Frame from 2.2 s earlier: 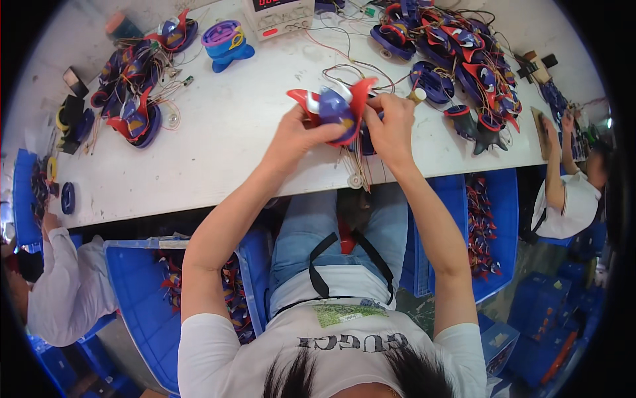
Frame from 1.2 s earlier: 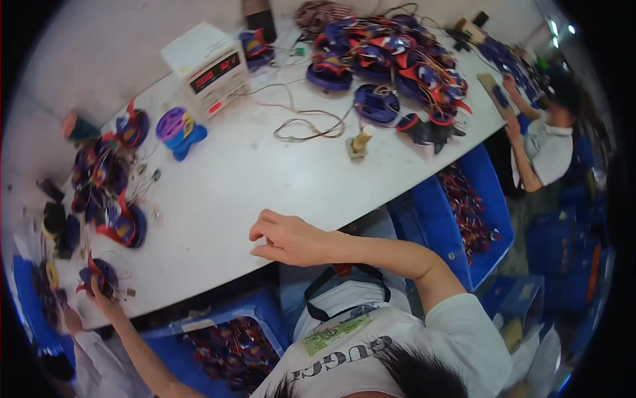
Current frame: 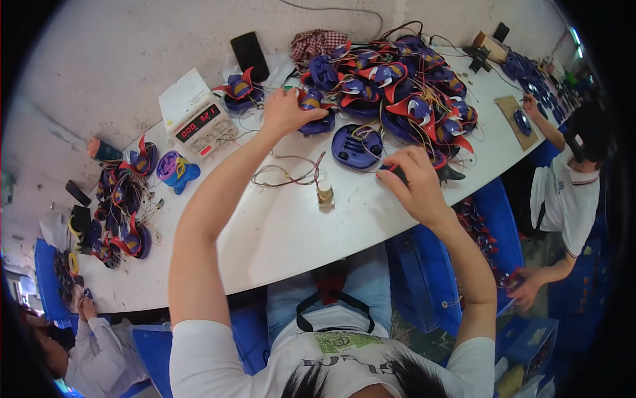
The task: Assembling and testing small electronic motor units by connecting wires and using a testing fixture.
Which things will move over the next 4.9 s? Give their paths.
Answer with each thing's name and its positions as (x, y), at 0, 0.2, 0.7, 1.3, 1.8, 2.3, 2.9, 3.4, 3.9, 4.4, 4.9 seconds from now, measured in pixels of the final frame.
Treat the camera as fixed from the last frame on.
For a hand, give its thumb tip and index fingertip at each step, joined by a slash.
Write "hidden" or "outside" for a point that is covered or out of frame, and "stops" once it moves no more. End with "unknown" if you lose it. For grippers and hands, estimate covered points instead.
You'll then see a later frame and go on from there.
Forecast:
purple toy head with red collar: (312, 101) (311, 102) (271, 62) (212, 170) (179, 272) (190, 218) (195, 223) stops
round purple toy base: (318, 122) (318, 122) (306, 115) (376, 88) (295, 261) (274, 249) (270, 230) (278, 236) stops
test fixture with cylindrical handle: (325, 197) (325, 197) (325, 197) (325, 197) (325, 197) (325, 197) (331, 188) (277, 225) (279, 232) (273, 240) (273, 240)
wire harness with brown circuit boards and speaker: hidden hidden hidden hidden (227, 317) (246, 297) (248, 305) (248, 305) (248, 305) (248, 305) (255, 300)
left hand: (317, 111)/(294, 98) (325, 110)/(295, 98) (289, 70)/(281, 68) (89, 70)/(85, 72) (195, 286)/(170, 262) (207, 223)/(193, 217) (243, 244)/(230, 228) (259, 231)/(257, 221) (265, 229)/(260, 218) (204, 281)/(200, 262) (214, 271)/(209, 259)
right hand: (384, 173)/(385, 162) (337, 143)/(336, 134) (324, 130)/(322, 122) (416, 139)/(410, 113) (330, 273)/(319, 270) (307, 247)/(299, 242) (332, 186)/(340, 176) (280, 227)/(279, 215) (280, 240)/(275, 228) (288, 323)/(278, 302) (261, 306)/(256, 291)

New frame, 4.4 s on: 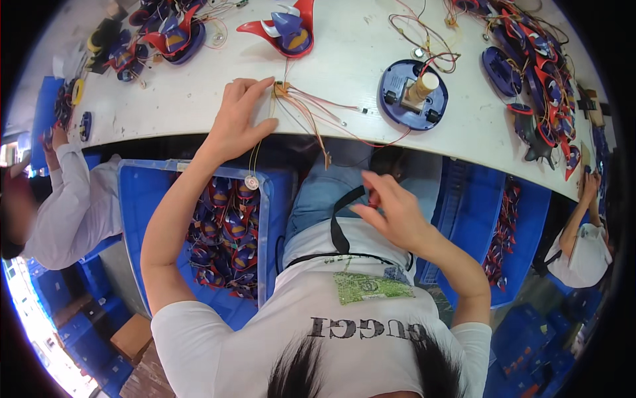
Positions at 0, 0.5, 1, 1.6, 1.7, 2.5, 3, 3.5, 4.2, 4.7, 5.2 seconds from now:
wire harness with brown circuit boards and speaker: (327, 159) (332, 157) (330, 164) (325, 164) (326, 164) (328, 164) (323, 163) (322, 168) (329, 170) (331, 173) (345, 169)
left hand: (267, 106)/(275, 79) (288, 99)/(290, 81) (283, 91)/(287, 83) (291, 88)/(296, 80) (291, 88)/(297, 80) (289, 90)/(294, 80) (290, 89)/(295, 78) (314, 173)/(311, 177) (323, 169)/(323, 180) (327, 180)/(325, 182) (301, 89)/(302, 76)
right hand: (359, 204)/(365, 170) (332, 168)/(327, 148) (338, 163)/(324, 155) stops

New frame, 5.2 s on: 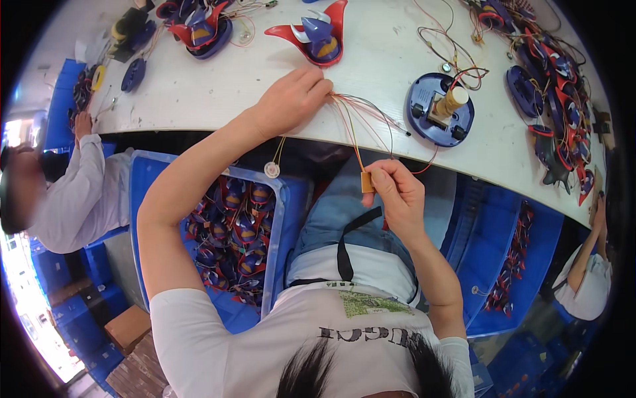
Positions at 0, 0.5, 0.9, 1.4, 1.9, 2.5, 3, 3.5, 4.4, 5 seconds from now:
wire harness with brown circuit boards and speaker: (367, 181) (372, 165) (374, 171) (379, 173) (380, 174) (381, 175) (367, 178) stops
left hand: (326, 95)/(329, 81) (327, 92)/(327, 88) (329, 92)/(330, 86) (333, 94)/(335, 81) (306, 167)/(299, 142) (335, 173)/(336, 189) (360, 206)/(356, 204) (351, 200)/(349, 188) (362, 174)/(358, 184) (361, 171)/(361, 185)
right hand: (376, 172)/(365, 170) (381, 159)/(372, 155) (383, 165)/(372, 160) (385, 165)/(376, 159) unknown

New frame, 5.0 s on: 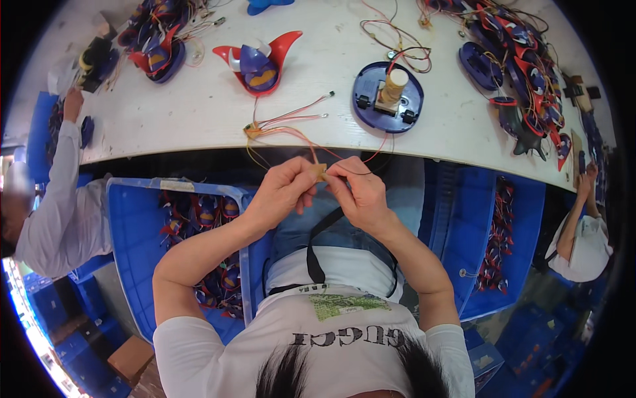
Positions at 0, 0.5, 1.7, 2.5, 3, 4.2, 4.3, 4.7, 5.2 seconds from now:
purple toy head with red collar: (257, 69) (257, 69) (257, 61) (370, 63) (259, 51) (105, 82) stops
round purple toy base: (388, 98) (383, 98) (386, 88) (385, 98) (272, 85) (111, 88) stops
test fixture with cylindrical handle: (392, 91) (387, 87) (463, 89) stops
wire harness with brown circuit boards and speaker: (320, 172) (326, 169) (294, 129) (393, 152) (326, 135) hidden hidden hidden hidden
purple toy head with red collar: outside outside outside outside outside outside outside (428, 0) outside
round purple toy base: hidden outside outside outside outside outside outside (448, 0) outside
wire harness with green circuit boards and speaker: hidden (424, 22) (424, 22) (424, 22) (424, 22) (424, 22) (424, 22) (424, 22) (430, 37)
left hand: (315, 170)/(317, 184) (382, 131)/(370, 60) (278, 70)/(251, 63) (379, 84)/(357, 63) (256, 67)/(250, 48) outside outside outside outside
right hand: (329, 186)/(328, 178) (375, 96)/(385, 75) (261, 138)/(260, 128) (396, 72)/(394, 59) (293, 29)/(291, 13) (462, 13)/(460, 4) (449, 8)/outside (432, 5)/outside outside

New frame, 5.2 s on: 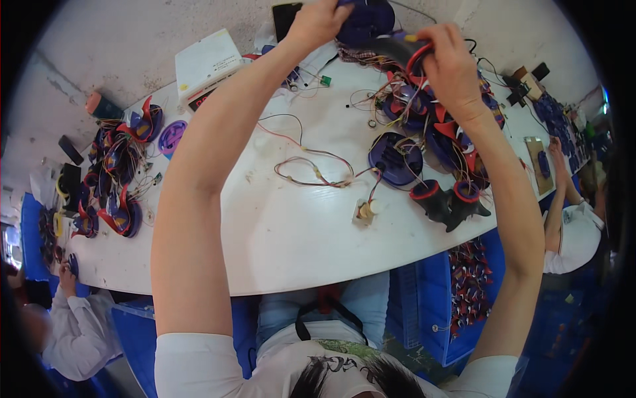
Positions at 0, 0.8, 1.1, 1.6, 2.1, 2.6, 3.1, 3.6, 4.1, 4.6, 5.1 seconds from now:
test fixture with cylindrical handle: (365, 212) (365, 212) (365, 212) (365, 212) (365, 212) (382, 198) (274, 216) (278, 232) (282, 231) (291, 237) (291, 237)
purple toy head with red collar: (405, 52) (460, 252) (209, 320) (176, 241) (174, 233) (175, 256) stops
round purple toy base: (365, 20) (227, 245) (259, 217) (265, 235) (265, 235) (265, 235) (270, 225) (273, 230) (277, 238) (293, 234) (293, 234)
wire harness with green circuit boards and speaker: (320, 179) (290, 329) (241, 352) (233, 250) (234, 225) (234, 225) hidden hidden hidden (225, 255) (249, 268)
left hand: (346, 16)/(341, 13) (236, 192)/(234, 190) (274, 181)/(272, 184) (168, 243)/(182, 239) (183, 230)/(178, 213) (177, 257)/(170, 248) (258, 206)/(251, 194) (256, 213)/(252, 209) (256, 216)/(253, 208) (198, 242)/(230, 213) (216, 266)/(220, 221)
right hand: (428, 54)/(417, 36) (477, 290)/(522, 265) (236, 310)/(225, 318) (198, 229)/(189, 227) (330, 249)/(339, 235) (366, 197)/(373, 184) (268, 227)/(269, 215) (276, 239)/(274, 230) (278, 235)/(280, 230) (280, 283)/(279, 262) (255, 268)/(247, 262)

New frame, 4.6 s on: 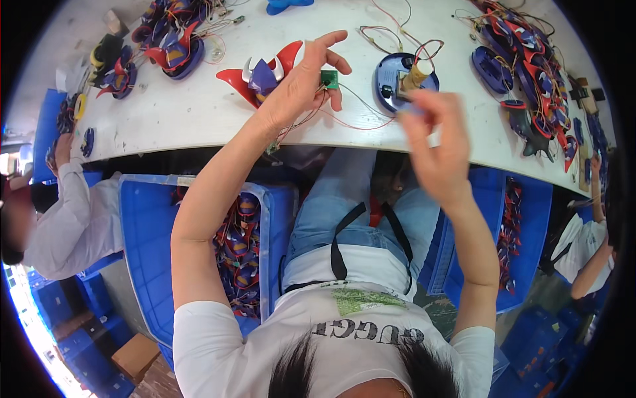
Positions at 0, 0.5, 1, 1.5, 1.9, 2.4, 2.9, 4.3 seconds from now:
wire harness with green circuit boards and speaker: (329, 80) (352, 105) (344, 134) (337, 149) (345, 133) (328, 126) (341, 135) (322, 128)
left hand: (317, 39)/(343, 43) (325, 78)/(334, 43) (333, 150)/(330, 159) (329, 148)/(331, 156) (289, 168)/(271, 154) (279, 152)/(267, 141) (266, 122)/(266, 116) (290, 154)/(272, 147)
right hand: (405, 115)/(416, 84) (356, 109)/(355, 94) (350, 149)/(349, 126) (348, 156)/(343, 141) (350, 129)/(340, 130) (334, 120)/(324, 123) (351, 127)/(342, 128) (334, 126)/(330, 126)

